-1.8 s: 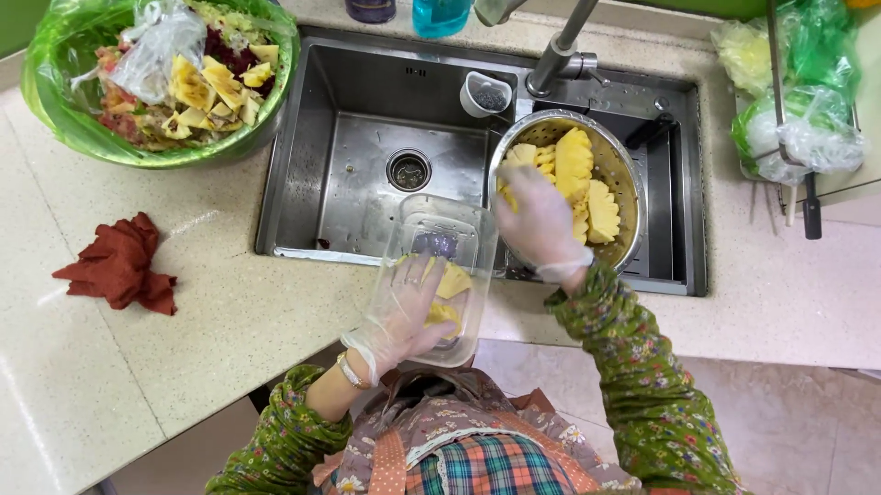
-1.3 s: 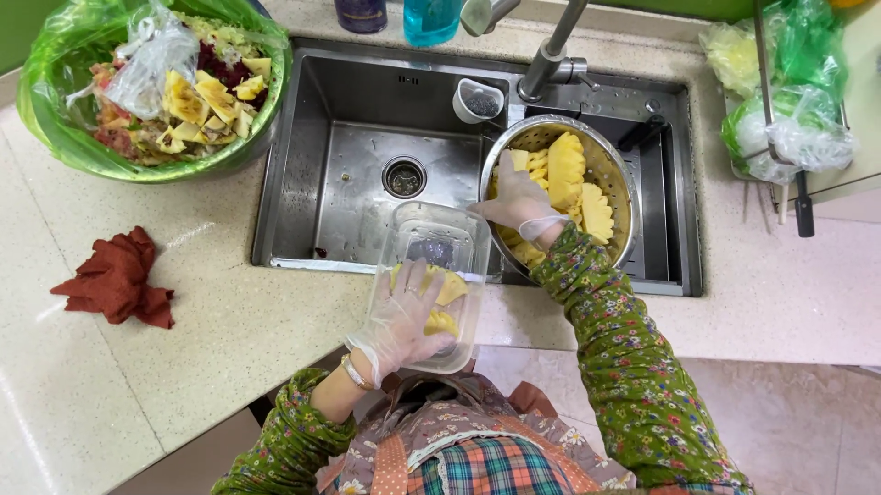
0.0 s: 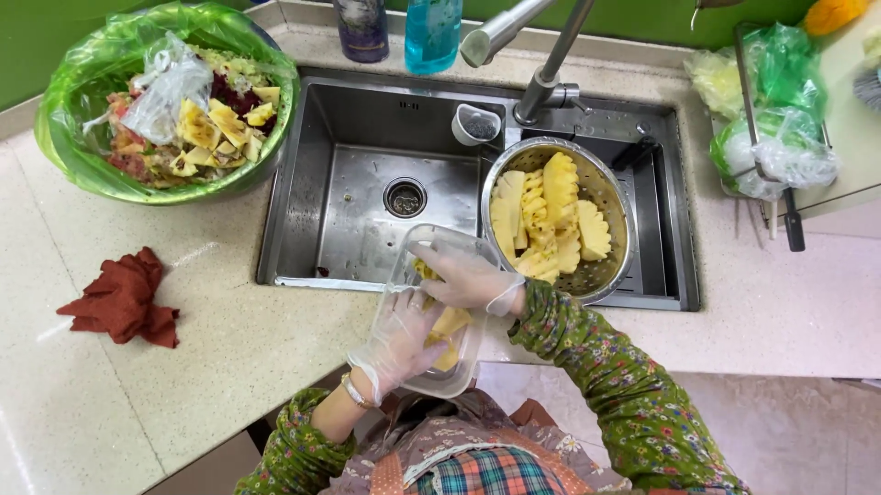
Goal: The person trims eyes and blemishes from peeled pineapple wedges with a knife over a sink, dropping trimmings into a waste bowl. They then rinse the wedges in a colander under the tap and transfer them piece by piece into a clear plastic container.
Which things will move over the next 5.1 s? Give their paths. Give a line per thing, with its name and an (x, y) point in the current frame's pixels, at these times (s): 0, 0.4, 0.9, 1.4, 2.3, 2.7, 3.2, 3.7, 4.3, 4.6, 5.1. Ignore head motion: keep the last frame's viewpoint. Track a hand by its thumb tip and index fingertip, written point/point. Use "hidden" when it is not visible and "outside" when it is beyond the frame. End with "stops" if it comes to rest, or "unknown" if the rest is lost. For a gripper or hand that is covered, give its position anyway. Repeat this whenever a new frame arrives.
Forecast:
pineapple wedge: hidden hidden (533, 190) (443, 254) (443, 262) stops
pineapple wedge: (593, 230) (593, 230) (593, 230) (593, 230) (580, 224) (581, 230) (583, 229) (425, 293) stops
pineapple wedge: (560, 190) (560, 190) (560, 190) (560, 190) (560, 190) (560, 190) (560, 190) (560, 190) (560, 190) (563, 188) (467, 276)
left hand: (444, 345)/(441, 301) (452, 338)/(444, 303) (443, 346)/(440, 289) (442, 344)/(443, 291) (438, 320)/(435, 275) (438, 320)/(436, 279) (433, 319)/(430, 276) (396, 303)/(391, 262) (403, 299)/(391, 259) (402, 297)/(392, 258) (370, 290)/(378, 262)
right hand: (429, 280)/(412, 243) (503, 184)/(522, 169) (514, 191)/(522, 180) (473, 261)/(476, 248) (560, 244)/(594, 201) (573, 256)/(584, 202) (581, 246)/(597, 215) (450, 295)/(445, 249) (520, 233)/(540, 209) (548, 202)/(577, 193) (478, 301)/(485, 249)

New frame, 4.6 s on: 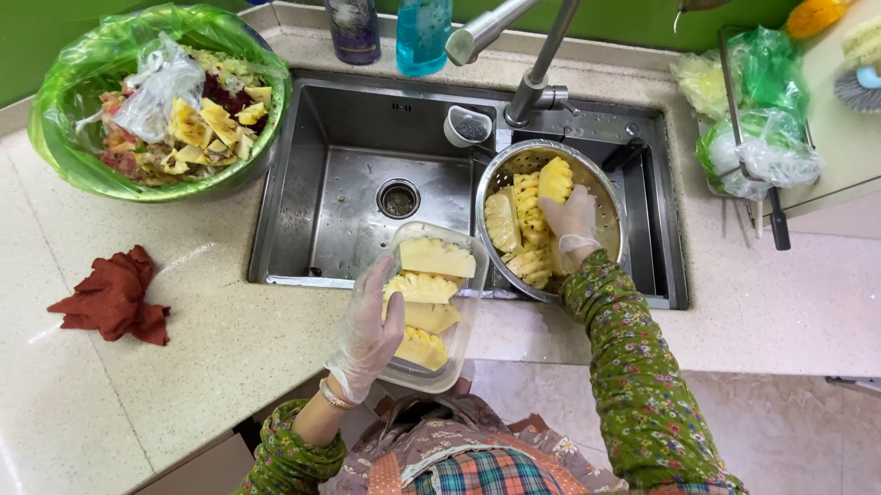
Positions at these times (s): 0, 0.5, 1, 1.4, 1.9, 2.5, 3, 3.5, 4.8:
pineapple wedge: (555, 186) (457, 272) (414, 353) stops
pineapple wedge: hidden (523, 205) (523, 205) (536, 197) (548, 191) (414, 314) (433, 325) (437, 329) (420, 324)
pineapple wedge: hidden hidden hidden hidden hidden (531, 264) (535, 258) (531, 250) (436, 266)
left hand: (396, 296)/(385, 257) (363, 289)/(371, 262) (394, 318)/(394, 281) (394, 306)/(396, 276) (395, 307)/(393, 275) (389, 311)/(383, 275) (426, 353)/(430, 314) (412, 330)/(424, 297) (384, 302)/(395, 280)
right hand: (541, 200)/(570, 191) (471, 299)/(477, 247) (514, 229)/(532, 201) (520, 189)/(563, 171) (542, 196)/(578, 169) (435, 350)/(424, 277) (536, 265)/(553, 249) (516, 267)/(539, 246) (501, 202)/(509, 215)

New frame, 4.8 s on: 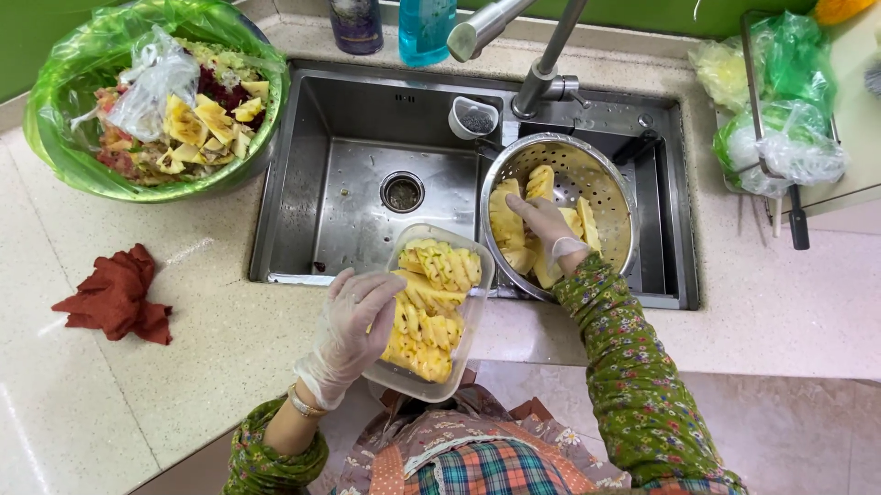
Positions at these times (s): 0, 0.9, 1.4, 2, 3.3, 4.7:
clear plastic container: (431, 312) (431, 312) (431, 312) (428, 314) (421, 338) (415, 316)
pineapple wedge: (507, 213) (541, 190) (411, 328) (391, 371) (366, 291) (366, 291)
pineapple wedge: hidden (514, 253) (514, 253) (514, 253) (525, 235) (398, 317)
left hand: (388, 303)/(399, 283) (370, 317)/(374, 290) (389, 325)/(370, 279) (401, 385)/(390, 349) (375, 301)/(387, 288) (477, 377)/(461, 311)
right hand: (510, 199)/(519, 212) (557, 179)/(543, 168) (431, 341)/(407, 300) (427, 356)/(402, 290) (518, 233)/(535, 205) (565, 234)/(583, 200)

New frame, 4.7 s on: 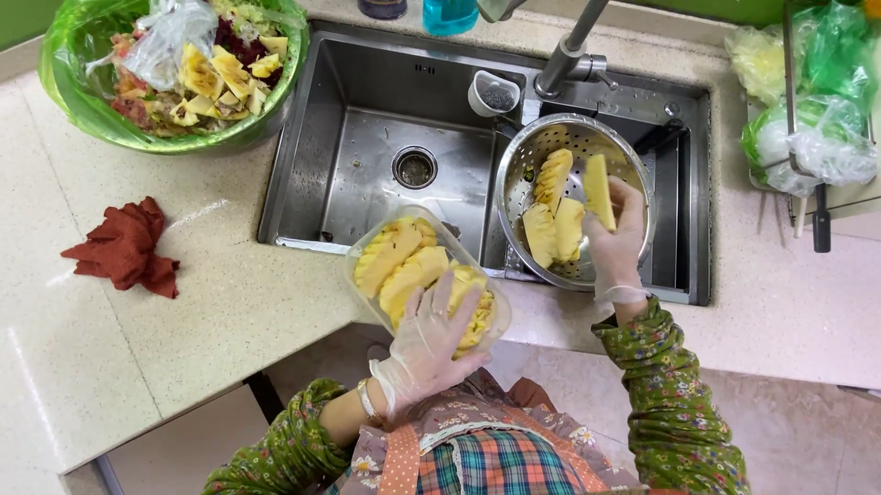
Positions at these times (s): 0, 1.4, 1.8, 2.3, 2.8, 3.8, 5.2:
pineapple wedge: (599, 191) (452, 303) stops
pineapple wedge: (552, 179) (536, 170) (439, 268) (411, 310) hidden hidden hidden
pineapple wedge: (540, 235) (540, 235) (543, 239) (531, 233) (424, 291) (421, 279) (421, 279)
pineapple wedge: (569, 228) (569, 228) (569, 228) (569, 228) (569, 228) (542, 220) (427, 311)
left hand: (484, 350)/(474, 282) (421, 305)/(399, 258) (432, 302)/(425, 249) (414, 276)/(393, 243) (455, 358)/(455, 328) (452, 328)/(433, 293) (405, 303)/(407, 266)
right hand: (583, 215)/(605, 181) (539, 197)/(532, 147) (529, 202)/(548, 187) (519, 239)/(539, 217) (446, 301)/(442, 279) (542, 237)/(561, 219) (455, 325)/(435, 310)

